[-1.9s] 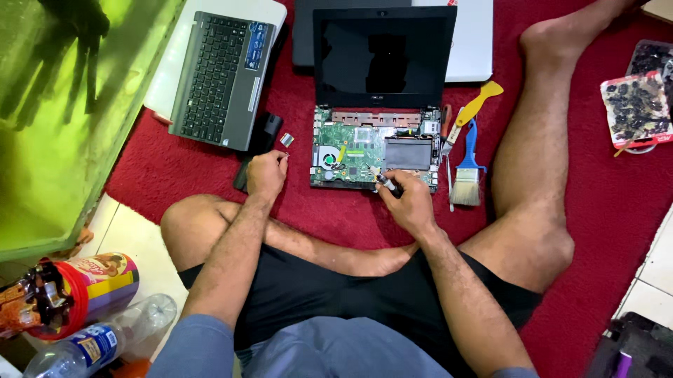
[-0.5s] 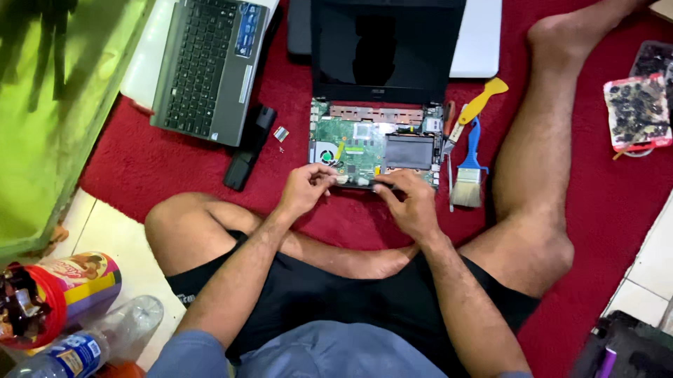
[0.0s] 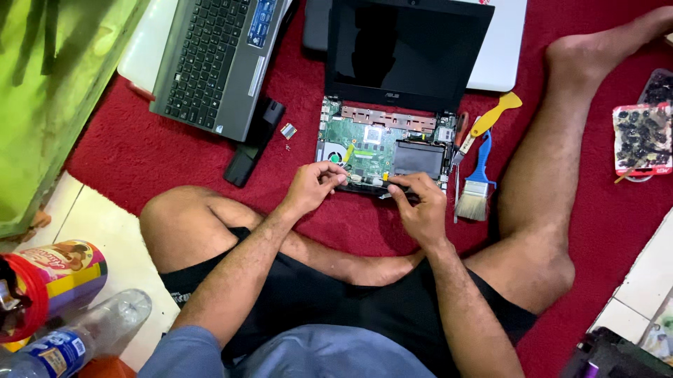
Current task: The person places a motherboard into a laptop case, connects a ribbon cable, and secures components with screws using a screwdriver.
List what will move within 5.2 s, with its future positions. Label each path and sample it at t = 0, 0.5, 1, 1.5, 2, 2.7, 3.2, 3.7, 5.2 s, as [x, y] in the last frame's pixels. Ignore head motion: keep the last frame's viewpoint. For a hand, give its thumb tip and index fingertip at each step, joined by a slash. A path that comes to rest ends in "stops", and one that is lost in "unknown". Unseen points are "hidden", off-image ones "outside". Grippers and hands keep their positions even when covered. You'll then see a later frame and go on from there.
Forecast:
black and silver precision screwdriver: [385, 186] [383, 189] [355, 146] [334, 134] [328, 134] [323, 125] [324, 130] [319, 137] [315, 136]
left hand: [344, 180]/[346, 174] [342, 179]/[345, 178] [324, 167]/[329, 156] [324, 178]/[324, 156] [323, 178]/[323, 156] [317, 186]/[323, 156] [294, 155]/[298, 146] [290, 150]/[291, 145] [319, 151]/[320, 149]
right hand: [391, 184]/[391, 179] [385, 186]/[385, 181] [356, 145]/[360, 143] [332, 133]/[335, 130] [329, 134]/[331, 135] [318, 135]/[322, 128] [320, 132]/[329, 129] [321, 135]/[317, 130] [324, 139]/[310, 125]

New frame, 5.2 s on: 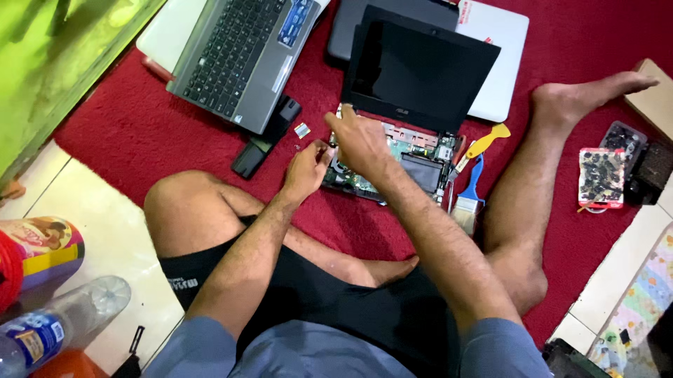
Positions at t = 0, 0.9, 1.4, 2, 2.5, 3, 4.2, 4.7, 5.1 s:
black and silver precision screwdriver: [333, 136] [335, 135] [425, 201] [419, 200] [432, 193] [461, 142] [439, 139] [434, 139] [424, 140]
left hand: [332, 152]/[330, 150] [332, 154]/[331, 151] [373, 193]/[376, 190] [370, 186]/[369, 188] [374, 179]/[377, 173] [407, 150]/[413, 141] stops
right hand: [342, 140]/[331, 125] [340, 140]/[335, 120] [416, 197]/[437, 191] [413, 195]/[430, 193] [423, 189]/[443, 184] [455, 141]/[471, 134] [436, 140]/[445, 133] [427, 143]/[437, 134] [425, 146]/[426, 128]

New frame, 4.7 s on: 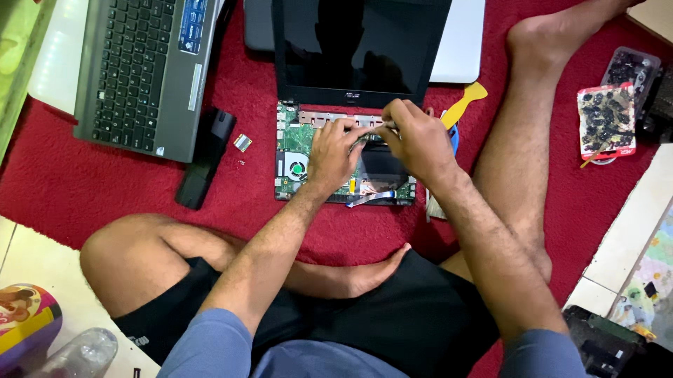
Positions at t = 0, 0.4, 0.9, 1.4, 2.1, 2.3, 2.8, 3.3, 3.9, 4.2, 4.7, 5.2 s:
black and silver precision screwdriver: [387, 125] [378, 128] [379, 127] [375, 128] [371, 230] stops
left hand: [362, 146]/[369, 131] [361, 147]/[367, 135] [362, 175]/[365, 147] [361, 176]/[365, 148] [362, 168]/[367, 147] [365, 146]/[369, 132] [372, 144]/[374, 140] [370, 146]/[371, 141] [366, 138]/[368, 133] stops
right hand: [379, 133]/[386, 121] [377, 136]/[375, 116] [384, 126]/[378, 112] [377, 128]/[379, 122] [373, 234]/[377, 225] [375, 168]/[381, 166] [379, 144]/[377, 138] [378, 145]/[378, 139] [379, 142]/[378, 141] [377, 145]/[376, 142] [382, 150]/[375, 144] [381, 156]/[370, 147]

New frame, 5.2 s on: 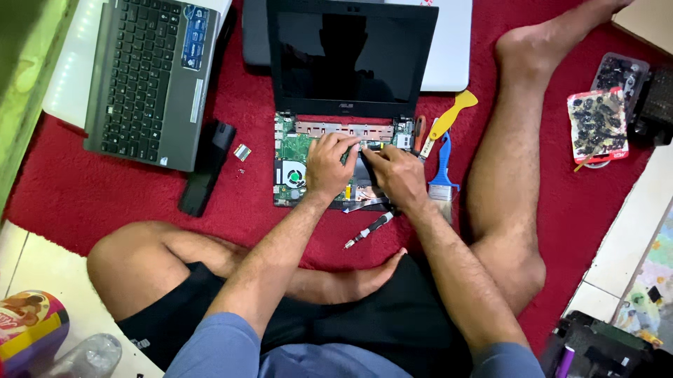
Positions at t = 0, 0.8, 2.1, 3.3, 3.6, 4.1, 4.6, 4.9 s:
right hand: [375, 161]/[365, 153] [370, 149]/[369, 145] stops

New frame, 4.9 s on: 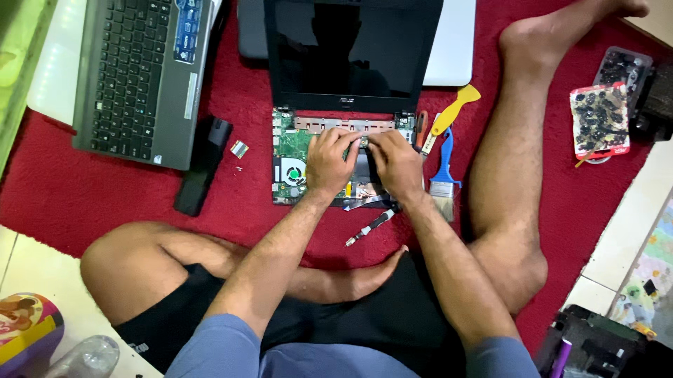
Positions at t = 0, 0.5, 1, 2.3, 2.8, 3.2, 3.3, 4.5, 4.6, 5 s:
black and silver precision screwdriver: [370, 227] [370, 227] [370, 227] [364, 220] [356, 196] [363, 195] [370, 185] [361, 190] [362, 192] [363, 195]
left hand: [359, 140]/[360, 135] [360, 139]/[361, 135] [359, 139]/[359, 136] [236, 179]/[238, 173] [238, 174]/[242, 167] [235, 175]/[232, 171] [234, 175]/[229, 173] [320, 184]/[318, 178] [320, 183]/[318, 178] [320, 190]/[319, 186]
right hand: [369, 144]/[368, 140] [368, 165]/[367, 145] [371, 163]/[368, 142] [356, 223]/[354, 210] [356, 203]/[355, 190] [360, 200]/[359, 187] [372, 194]/[370, 179] [366, 190]/[367, 184] [367, 190]/[368, 184] [365, 196]/[364, 186]

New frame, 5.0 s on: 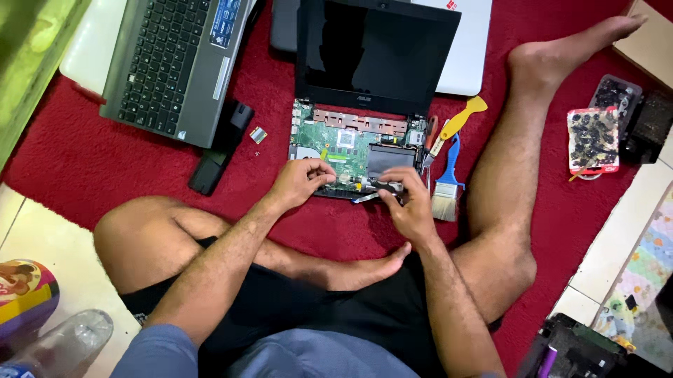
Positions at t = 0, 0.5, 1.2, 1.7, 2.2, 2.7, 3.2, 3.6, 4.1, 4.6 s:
black and silver precision screwdriver: [379, 186] [409, 149] [395, 139] [387, 136] [387, 134] [388, 134] [386, 138] [385, 131] stops
left hand: [335, 180]/[334, 176] [335, 175]/[339, 154] [332, 173]/[337, 156] [330, 173]/[336, 156] [329, 170]/[336, 156] [327, 168]/[336, 158] [328, 167]/[335, 158] [320, 167]/[326, 155] [256, 160]/[258, 155] [258, 152]/[254, 147]
right hand: [380, 186]/[380, 177] [403, 148]/[411, 147] [400, 138]/[403, 136] [392, 136]/[395, 130] [391, 132]/[389, 127] [390, 134]/[393, 130] [389, 137]/[388, 134] [382, 131]/[380, 119] [385, 139]/[379, 99] [388, 135]/[383, 95]

